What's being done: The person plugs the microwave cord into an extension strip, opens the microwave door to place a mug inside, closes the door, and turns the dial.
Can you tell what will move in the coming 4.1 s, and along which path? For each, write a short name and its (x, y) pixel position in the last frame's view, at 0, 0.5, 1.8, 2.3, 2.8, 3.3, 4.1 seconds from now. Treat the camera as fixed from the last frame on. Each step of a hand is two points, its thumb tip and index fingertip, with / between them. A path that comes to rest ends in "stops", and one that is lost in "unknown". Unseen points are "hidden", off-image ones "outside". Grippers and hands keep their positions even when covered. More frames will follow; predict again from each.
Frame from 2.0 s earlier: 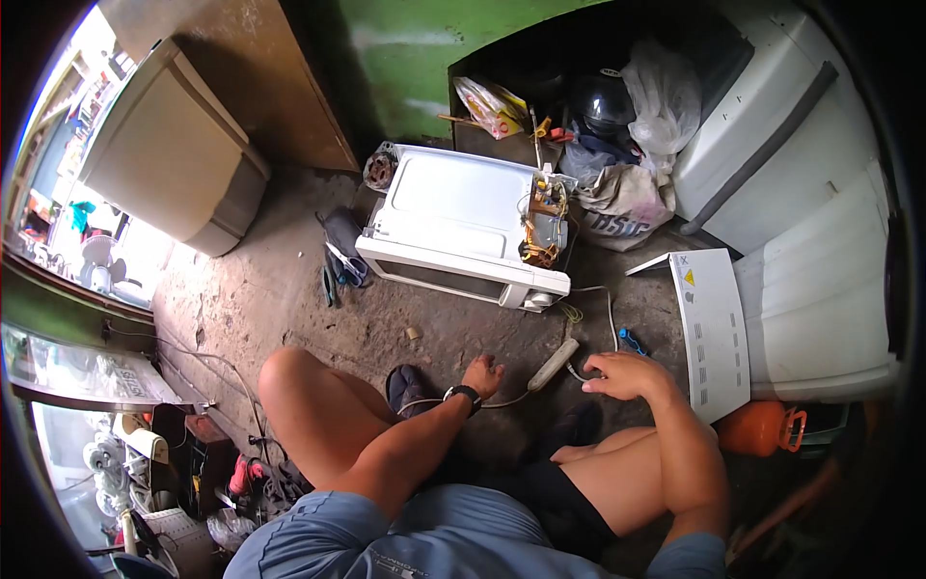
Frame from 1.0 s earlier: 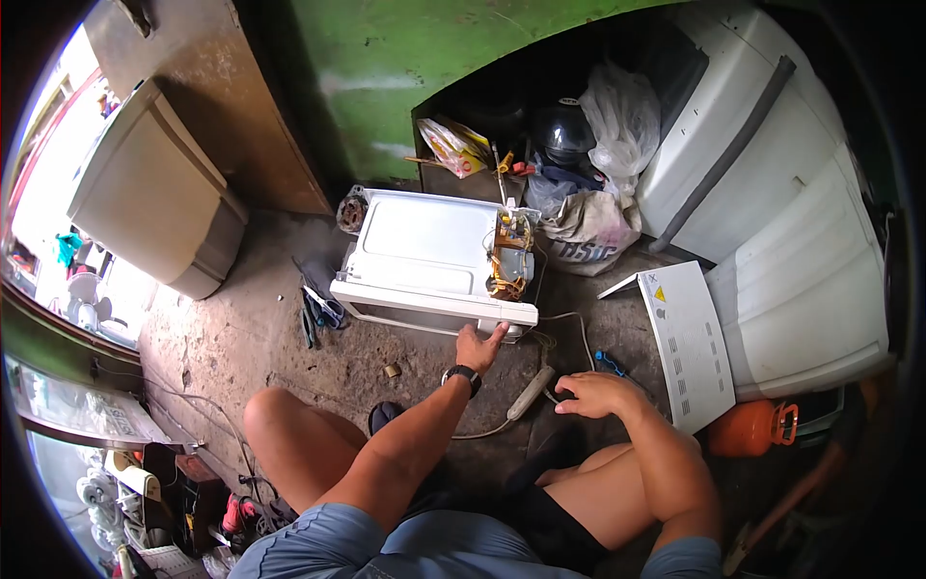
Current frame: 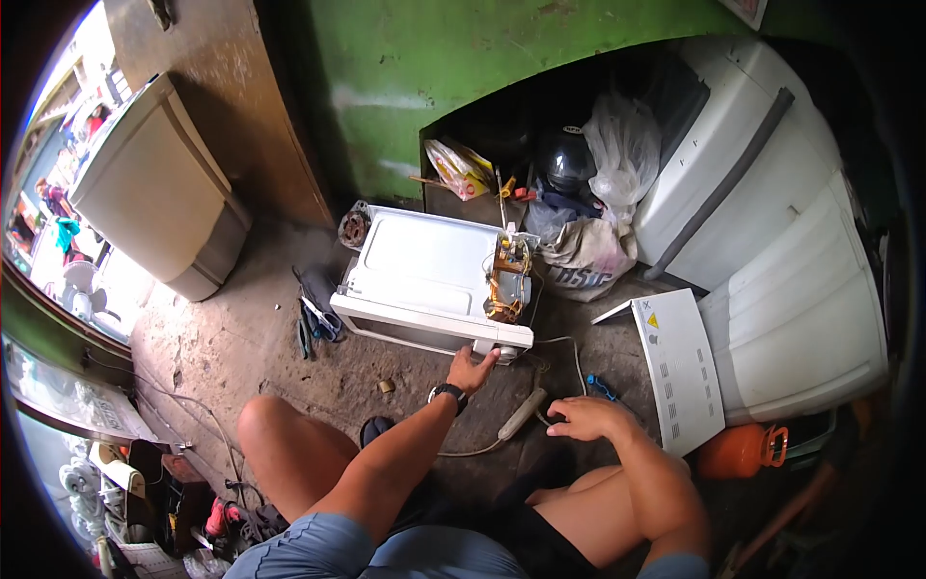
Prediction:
left hand: (497, 352)/(472, 351) (497, 354)/(470, 350) (479, 403)/(469, 390) (447, 390)/(445, 390) (378, 354)/(380, 357) (335, 308)/(340, 306) (339, 316)/(341, 331)
right hand: (553, 430)/(556, 413) (547, 430)/(550, 413) (549, 433)/(554, 416) (546, 431)/(551, 416) (546, 435)/(553, 417) (521, 377)/(538, 371) (531, 342)/(531, 349)

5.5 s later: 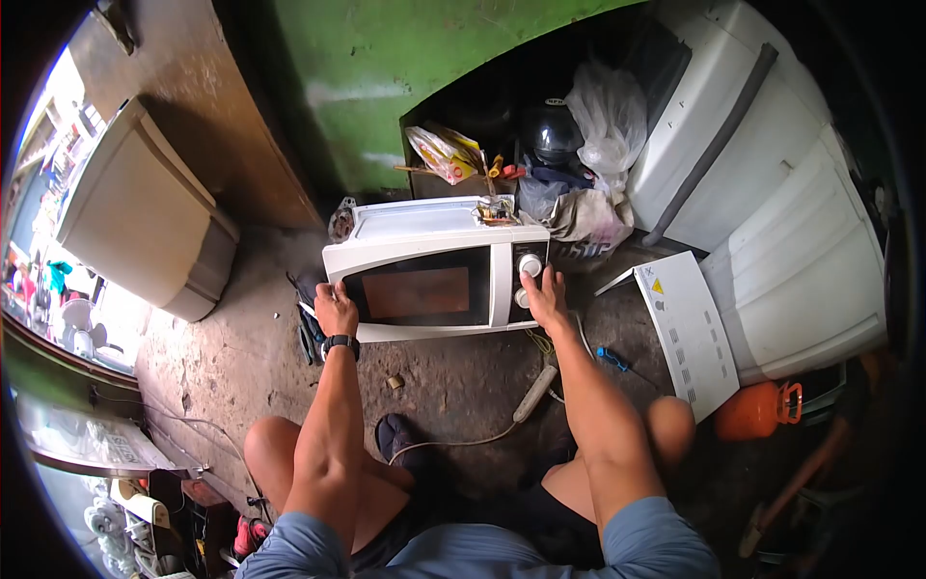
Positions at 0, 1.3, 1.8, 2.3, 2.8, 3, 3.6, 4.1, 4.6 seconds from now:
white microwave oven with cover removed: (437, 271) (435, 279) (429, 282) (425, 287) (426, 285) (425, 286) (425, 290) (422, 289) (426, 282)
left hand: (339, 283)/(332, 289) (338, 312)/(333, 314) (335, 317)/(333, 316) (362, 336)/(334, 330) (497, 362)/(470, 358) (499, 354)/(469, 356) (471, 413)/(450, 402) (427, 454)/(399, 443) (423, 407)/(422, 404)
right hand: (523, 274)/(550, 263) (518, 332)/(540, 319) (494, 359)/(520, 347) (497, 371)/(521, 356) (505, 381)/(524, 356) (508, 385)/(525, 359) (507, 393)/(519, 373) (476, 467)/(468, 445) (491, 449)/(490, 434)

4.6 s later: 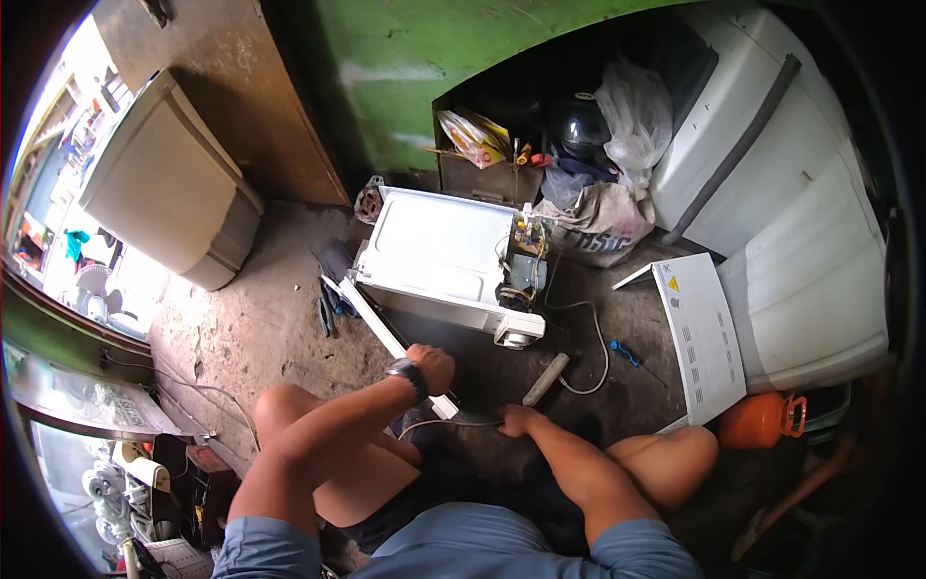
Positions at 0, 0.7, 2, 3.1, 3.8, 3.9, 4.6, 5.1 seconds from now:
three-armed turntable roller support: hidden hidden hidden hidden (521, 373) (548, 364) (716, 345) (717, 353)
left hand: (439, 381)/(438, 378) (454, 292)/(440, 280) unknown
right hand: (500, 432)/(499, 417) (553, 426)/(553, 401) (546, 431)/(545, 409) (553, 436)/(553, 412) (550, 392)/(560, 364) (561, 399)/(568, 386) (713, 356)/(714, 357) (742, 343)/(779, 343)

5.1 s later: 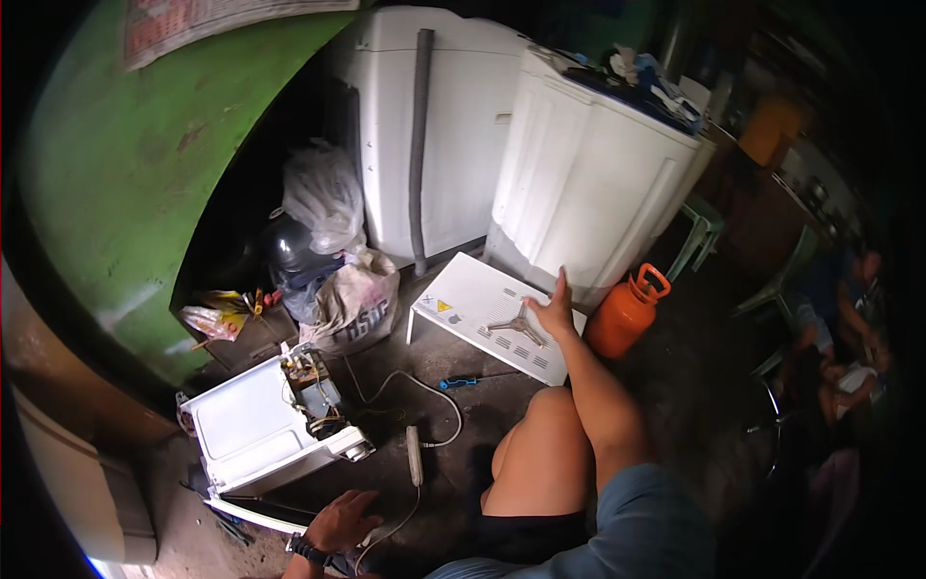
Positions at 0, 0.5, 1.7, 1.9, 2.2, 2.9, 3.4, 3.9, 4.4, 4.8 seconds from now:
left hand: (381, 523)/(376, 495) (331, 519)/(326, 490) (293, 519)/(284, 494) (288, 517)/(288, 500) (261, 518)/(261, 501) (264, 528)/(259, 527) (272, 528)/(268, 529) (266, 527)/(270, 527) (270, 524)/(268, 524) (275, 524)/(264, 526)
right hand: (529, 302)/(565, 269) (715, 223)/(739, 186) (685, 195)/(710, 159) (583, 272)/(592, 246) (499, 382)/(493, 361) (496, 385)/(495, 374) (503, 385)/(502, 374) (502, 386)/(501, 375) (497, 383)/(495, 375) (497, 381)/(494, 376)

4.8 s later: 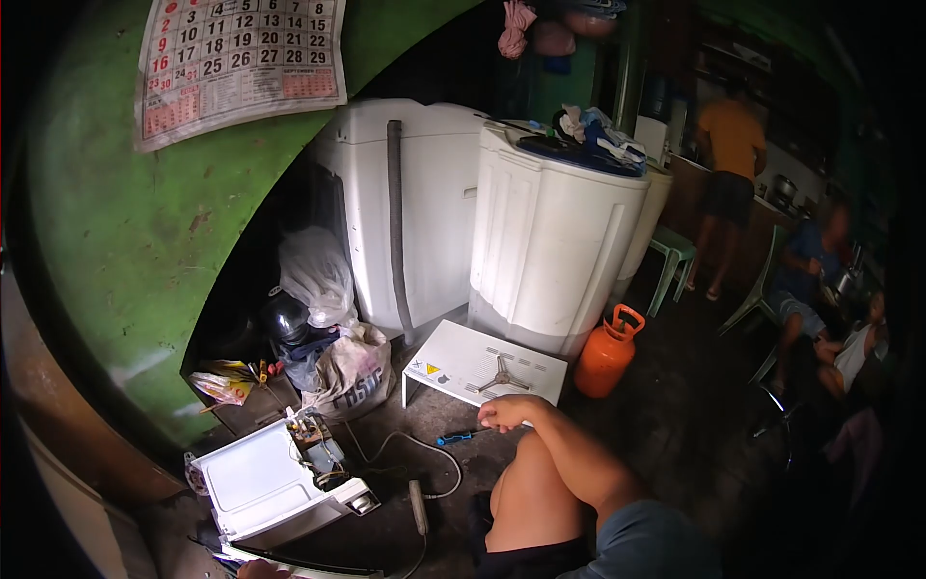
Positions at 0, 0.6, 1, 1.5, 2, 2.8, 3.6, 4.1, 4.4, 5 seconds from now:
left hand: (286, 570)/(275, 573) (293, 568)/(274, 573) (293, 567)/(273, 574) (293, 566)/(276, 573) (293, 569)/(275, 569) (287, 559)/(279, 560) outside/(313, 563) outside/(321, 558) outside/(321, 559) outside/(311, 562)
right hand: (484, 424)/(481, 421) (487, 421)/(484, 421) (485, 420)/(483, 421) (489, 419)/(486, 421) (488, 420)/(485, 420) (429, 468)/(416, 447) (412, 493)/(393, 479) (417, 483)/(399, 468) (416, 476)/(399, 458) (417, 475)/(403, 459)

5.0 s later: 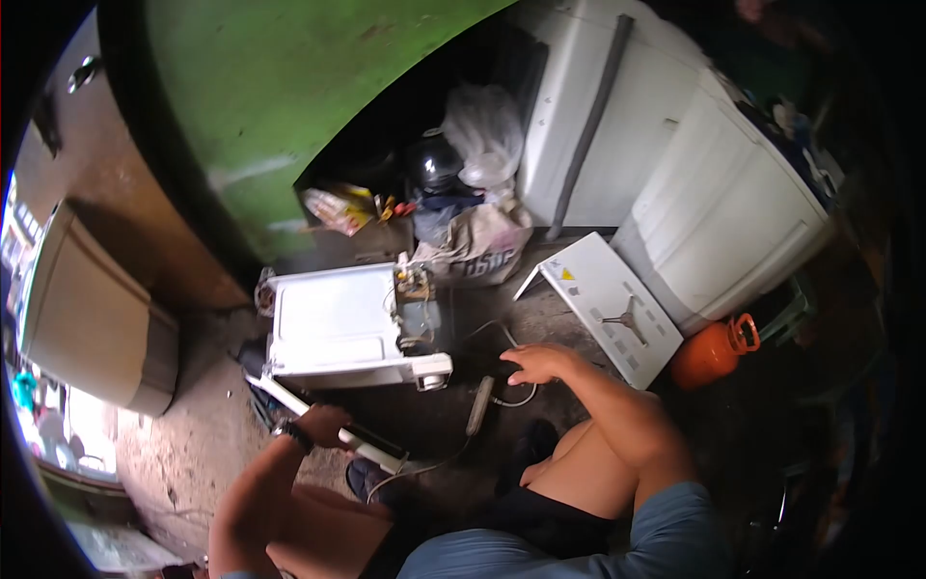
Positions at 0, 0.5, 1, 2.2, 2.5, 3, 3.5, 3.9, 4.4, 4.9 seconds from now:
left hand: (352, 453)/(350, 425) (348, 451)/(350, 426) (351, 453)/(354, 425) (347, 443)/(349, 415) (345, 448)/(349, 418) (345, 449)/(348, 418) (347, 452)/(348, 419) (334, 430)/(335, 402) (295, 410)/(278, 398) (313, 422)/(290, 413)

